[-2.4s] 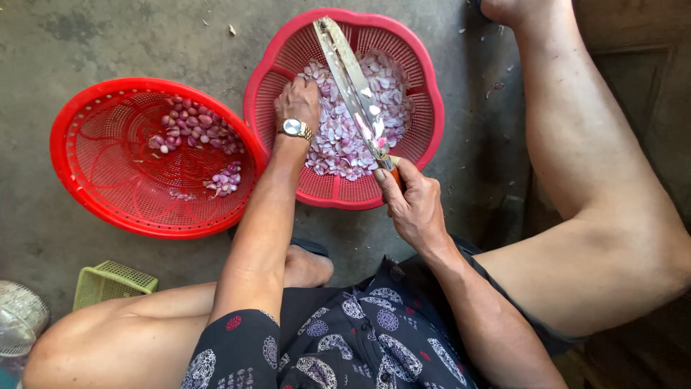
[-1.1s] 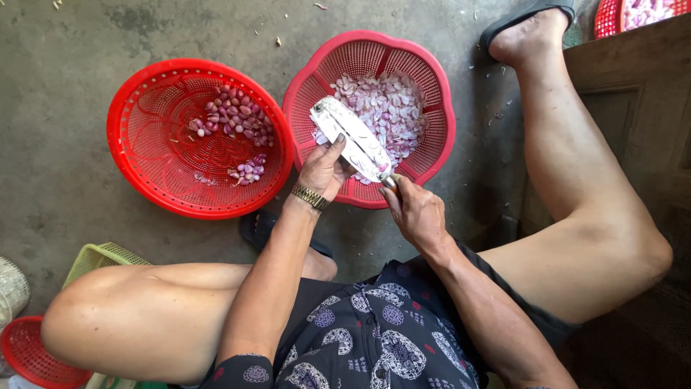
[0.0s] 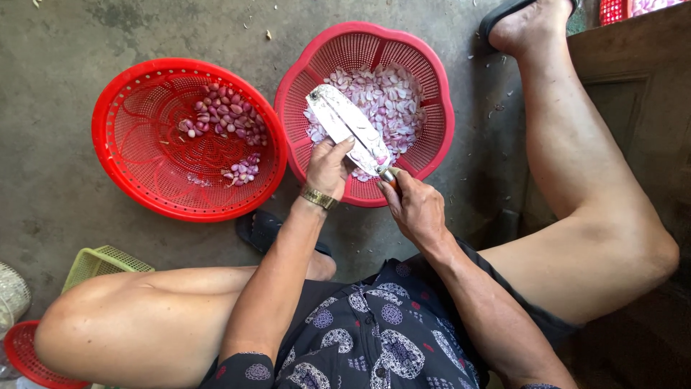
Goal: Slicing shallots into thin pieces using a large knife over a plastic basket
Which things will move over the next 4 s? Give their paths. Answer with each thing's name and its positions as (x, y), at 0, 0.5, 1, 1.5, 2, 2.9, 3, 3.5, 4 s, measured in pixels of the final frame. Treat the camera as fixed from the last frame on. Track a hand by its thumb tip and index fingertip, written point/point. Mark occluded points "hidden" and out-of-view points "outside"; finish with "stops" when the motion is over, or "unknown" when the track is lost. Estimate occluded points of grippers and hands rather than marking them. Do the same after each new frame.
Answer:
large slicing knife with orange handle: (355, 136) (357, 134) (365, 126) (359, 134) (378, 111) (367, 120) (368, 118) (371, 120) (364, 123)
left hand: (351, 136)/(354, 135) (353, 129)/(353, 128) (373, 137)/(375, 144) (346, 127)/(356, 140) (371, 147)/(373, 157) (241, 147)/(236, 146) (241, 135)/(236, 131) (334, 131)/(349, 148) (359, 146)/(369, 158)
right hand: (381, 183)/(392, 181) (383, 183)/(393, 178) (389, 178)/(398, 169) (385, 185)/(395, 176) (396, 166)/(405, 155) (387, 171)/(395, 162) stops

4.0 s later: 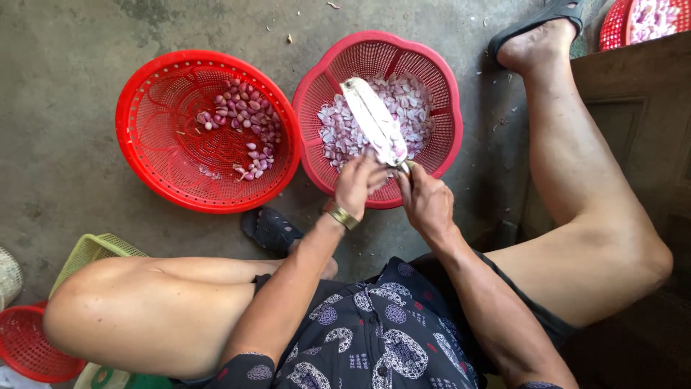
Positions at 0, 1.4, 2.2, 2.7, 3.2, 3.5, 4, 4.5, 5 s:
large slicing knife with orange handle: (377, 126) (369, 140) (382, 122) (376, 125) (360, 152) (364, 137) (363, 144) (375, 125) (366, 142)
left hand: (372, 148)/(380, 160) (365, 137)/(371, 145) (250, 150)/(247, 145) (275, 117)/(275, 115) (325, 128)/(333, 147) (352, 136)/(362, 146) (350, 131)/(354, 144) (371, 141)/(375, 150) (368, 139)/(370, 143)
right hand: (398, 177)/(406, 166) (393, 188)/(402, 177) (399, 172)/(405, 165) (396, 174)/(401, 168) (386, 198)/(393, 184) (389, 184)/(398, 174) (387, 193)/(393, 185) (397, 177)/(404, 168) (391, 189)/(398, 178)

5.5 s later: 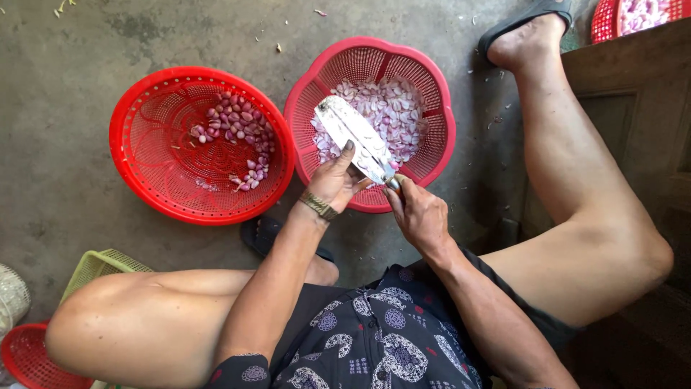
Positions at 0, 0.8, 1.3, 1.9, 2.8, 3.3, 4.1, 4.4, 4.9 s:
large slicing knife with orange handle: (360, 145) (379, 124) (375, 126) (355, 159) (365, 136) (358, 150) (384, 119) (375, 123) (374, 125)
left hand: (353, 142)/(362, 150) (256, 155)/(250, 154) (263, 128)/(267, 133) (329, 144)/(337, 153) (362, 150)/(368, 164) (352, 140)/(355, 141) (312, 133)/(314, 133) (267, 160)/(259, 157) (260, 145)/(253, 141)
right hand: (386, 191)/(395, 178) (396, 174)/(402, 169) (393, 176)/(399, 169) (382, 201)/(390, 190) (389, 186)/(396, 177) (387, 198)/(394, 185) (401, 170)/(408, 165) (395, 174)/(402, 166) (394, 174)/(401, 169)

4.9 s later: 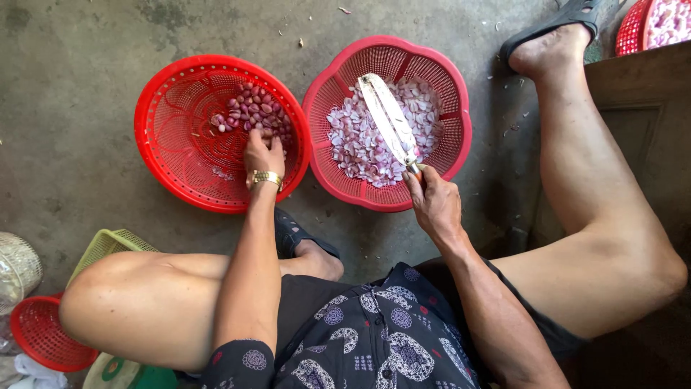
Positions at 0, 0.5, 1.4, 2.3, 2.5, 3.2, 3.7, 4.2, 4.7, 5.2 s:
large slicing knife with orange handle: (391, 124) (384, 132) (386, 128) (372, 147) (374, 141) (377, 142) (398, 123) (386, 127) (385, 132) (380, 135)
left hand: (275, 138)/(268, 134) (352, 138)/(352, 145) (380, 144)/(391, 157) (363, 138)/(368, 140) (370, 140)/(374, 156) (370, 135)/(375, 152) (347, 135)/(349, 129) (284, 151)/(280, 149) stops
right hand: (407, 174)/(414, 170) (403, 182)/(412, 175) (404, 179)/(411, 171) (395, 196)/(404, 186) (397, 189)/(406, 180) (398, 193)/(407, 181) (412, 174)/(418, 169) (403, 178)/(410, 173) stops

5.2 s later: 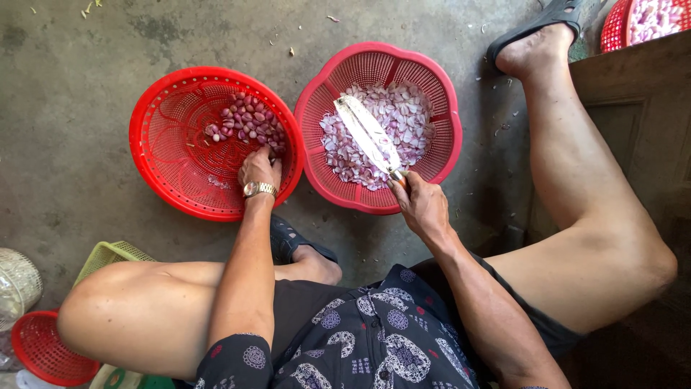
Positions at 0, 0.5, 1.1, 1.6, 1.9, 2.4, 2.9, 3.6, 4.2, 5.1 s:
large slicing knife with orange handle: (371, 139) (376, 131) (366, 142) (363, 152) (368, 149) (387, 126) (379, 132) (374, 137) (362, 154) (361, 154)
left hand: (275, 161)/(273, 157) (319, 129)/(321, 132) (347, 140)/(357, 150) (359, 143)/(361, 145) (359, 141)/(363, 146) (338, 143)/(339, 134) (270, 171)/(268, 167) (338, 129)/(347, 138) (344, 133)/(348, 147) (358, 144)/(360, 140)
right hand: (395, 184)/(400, 177) (395, 179)/(402, 172) (391, 190)/(399, 180) (389, 200)/(395, 189) (392, 196)/(399, 186) (402, 177)/(410, 171) (397, 179)/(403, 173) (395, 187)/(403, 178) (388, 199)/(395, 189) (388, 200)/(394, 190)

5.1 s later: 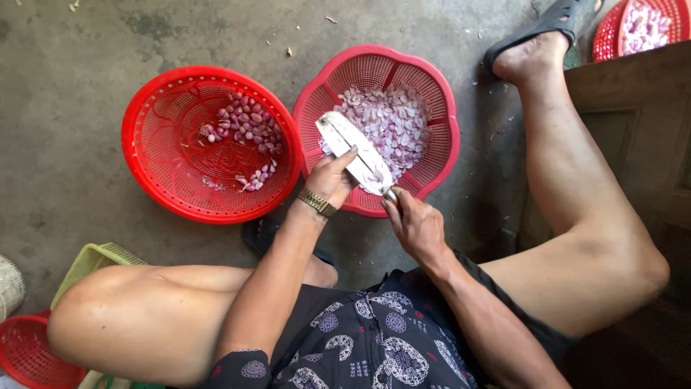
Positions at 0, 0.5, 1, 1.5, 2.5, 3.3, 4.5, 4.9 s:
large slicing knife with orange handle: (360, 157) (360, 149) (358, 151) (366, 146) (378, 133) (374, 137) (373, 138) (363, 149)
left hand: (357, 147)/(359, 143) (367, 148)/(366, 141) (353, 154)/(355, 147) (367, 152)/(366, 146) (269, 161)/(273, 155) (269, 148)/(267, 147) (369, 158)/(375, 165) (355, 143)/(361, 153)
right hand: (386, 203)/(392, 193) (385, 197)/(393, 194) (385, 200)/(391, 192) (390, 195)/(398, 186) (397, 183)/(401, 177) (393, 185)/(400, 184) (393, 187)/(400, 179) (387, 195)/(395, 185)

